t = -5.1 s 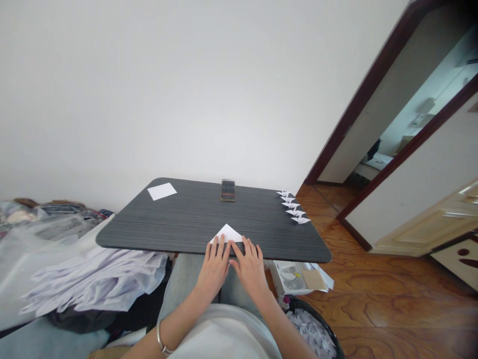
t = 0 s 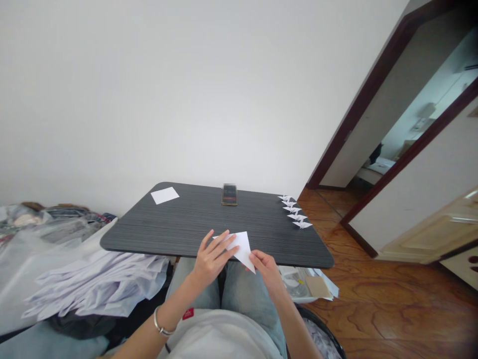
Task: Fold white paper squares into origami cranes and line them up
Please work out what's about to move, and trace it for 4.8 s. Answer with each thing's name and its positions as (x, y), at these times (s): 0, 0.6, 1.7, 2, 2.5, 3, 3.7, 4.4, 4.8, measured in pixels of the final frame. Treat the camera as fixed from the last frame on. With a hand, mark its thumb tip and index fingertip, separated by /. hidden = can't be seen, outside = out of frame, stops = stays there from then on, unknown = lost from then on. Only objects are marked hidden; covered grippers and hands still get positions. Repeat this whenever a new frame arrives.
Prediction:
left hand: (228, 253)/(239, 249) (229, 240)/(227, 245) (227, 247)/(229, 234) (228, 248)/(230, 241) (225, 256)/(230, 248) (226, 243)/(222, 249) (227, 246)/(220, 252) (227, 244)/(218, 250) (227, 240)/(219, 247)
right hand: (250, 254)/(246, 263) (255, 257)/(256, 269) (253, 254)/(248, 259) (252, 255)/(247, 259) (252, 253)/(249, 263) (266, 246)/(258, 241) (256, 250)/(256, 242) (252, 250)/(249, 260) (250, 248)/(249, 260)

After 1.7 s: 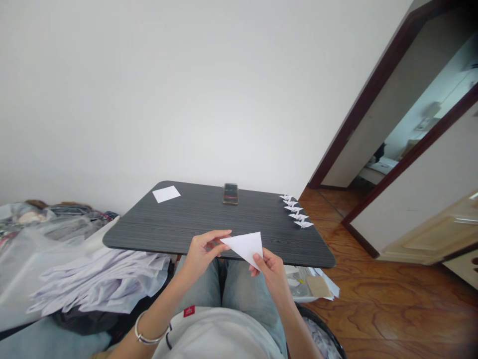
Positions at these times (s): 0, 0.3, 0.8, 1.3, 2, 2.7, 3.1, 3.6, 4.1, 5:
white paper folded into a triangle: (247, 247) (247, 247) (246, 248) (242, 239) (243, 241) (243, 241) (242, 240) (238, 243) (236, 242) (237, 246)
left hand: (229, 246)/(231, 233) (230, 247)/(232, 240) (226, 254)/(231, 246) (228, 242)/(223, 247) (228, 244)/(221, 250) (229, 242)/(219, 248) (229, 238)/(221, 246) (231, 241)/(224, 249) (229, 240)/(223, 250) (231, 243)/(225, 234)
right hand: (254, 253)/(250, 258) (254, 254)/(248, 257) (253, 252)/(250, 262) (267, 245)/(259, 240) (257, 249)/(257, 241) (253, 249)/(250, 259) (252, 247)/(250, 259) (248, 248)/(246, 256) (250, 246)/(245, 257) (238, 257)/(237, 264)

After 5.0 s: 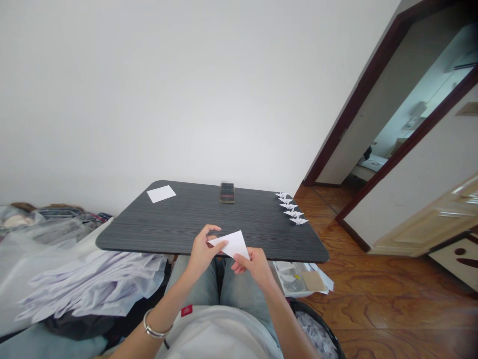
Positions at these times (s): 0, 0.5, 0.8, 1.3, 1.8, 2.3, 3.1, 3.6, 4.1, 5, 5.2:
white paper folded into a triangle: (233, 244) (234, 242) (234, 242) (234, 242) (234, 242) (234, 241) (238, 243) (239, 244) (236, 249) (240, 267) (238, 263)
left hand: (227, 242)/(221, 233) (236, 254)/(230, 244) (235, 253)/(230, 243) (235, 253)/(232, 248) (236, 251)/(233, 256) (233, 248)/(230, 253) (217, 238)/(219, 235) (219, 235)/(218, 241) (227, 242)/(227, 246) (230, 255)/(228, 263) (229, 254)/(225, 259)
right hand: (234, 255)/(233, 262) (235, 252)/(233, 261) (235, 253)/(233, 260) (235, 252)/(232, 260) (234, 252)/(231, 260) (234, 252)/(231, 258) (238, 252)/(237, 261) (238, 254)/(236, 262) (241, 248)/(236, 251) (252, 242)/(250, 243) (251, 243)/(251, 245)

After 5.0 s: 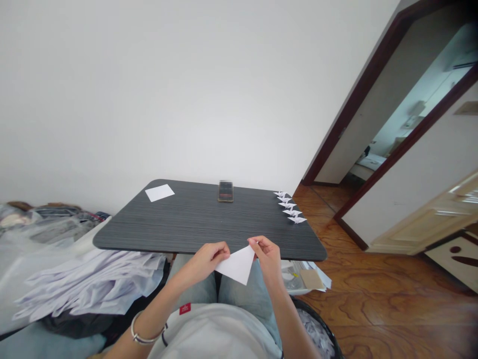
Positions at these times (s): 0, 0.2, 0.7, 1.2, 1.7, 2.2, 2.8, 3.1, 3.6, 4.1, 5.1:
white paper folded into a triangle: (238, 265) (236, 262) (228, 252) (226, 253) (226, 263) (226, 266) (225, 270) stops
left hand: (228, 254)/(226, 261) (227, 252)/(223, 257) (218, 239)/(214, 244) (220, 244)/(219, 245) (230, 254)/(235, 256) (231, 255)/(234, 258) (234, 253)/(233, 263) (234, 254)/(232, 265) (234, 254)/(232, 266) (235, 253)/(232, 265) (234, 253)/(233, 261)
right hand: (250, 240)/(248, 242) (249, 242)/(249, 243) (247, 247)/(248, 243) (248, 245)/(247, 248) (242, 248)/(240, 249) (244, 248)/(241, 245) (243, 248)/(241, 249) (242, 250)/(240, 249) (242, 248)/(241, 253) (239, 249)/(238, 250) (241, 253)/(239, 254)

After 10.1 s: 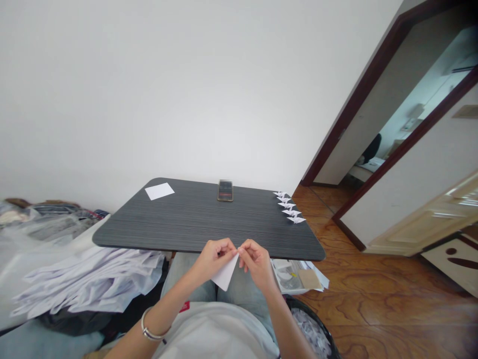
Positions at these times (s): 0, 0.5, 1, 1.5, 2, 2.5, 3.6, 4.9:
white paper folded into a triangle: (224, 273) (223, 272) (225, 271) (226, 270) (240, 258) (241, 253) (242, 262) (245, 259)
left hand: (238, 251)/(235, 260) (236, 249)/(233, 258) (238, 249)/(234, 258) (237, 251)/(234, 258) (228, 252)/(225, 260) (228, 250)/(224, 257) (238, 255)/(235, 263) (238, 254)/(234, 261)
right hand: (239, 248)/(239, 254) (245, 243)/(243, 249) (239, 248)/(240, 255) (240, 248)/(240, 255) (258, 237)/(258, 244) (251, 242)/(250, 241) (244, 245)/(243, 254) (257, 238)/(260, 249)

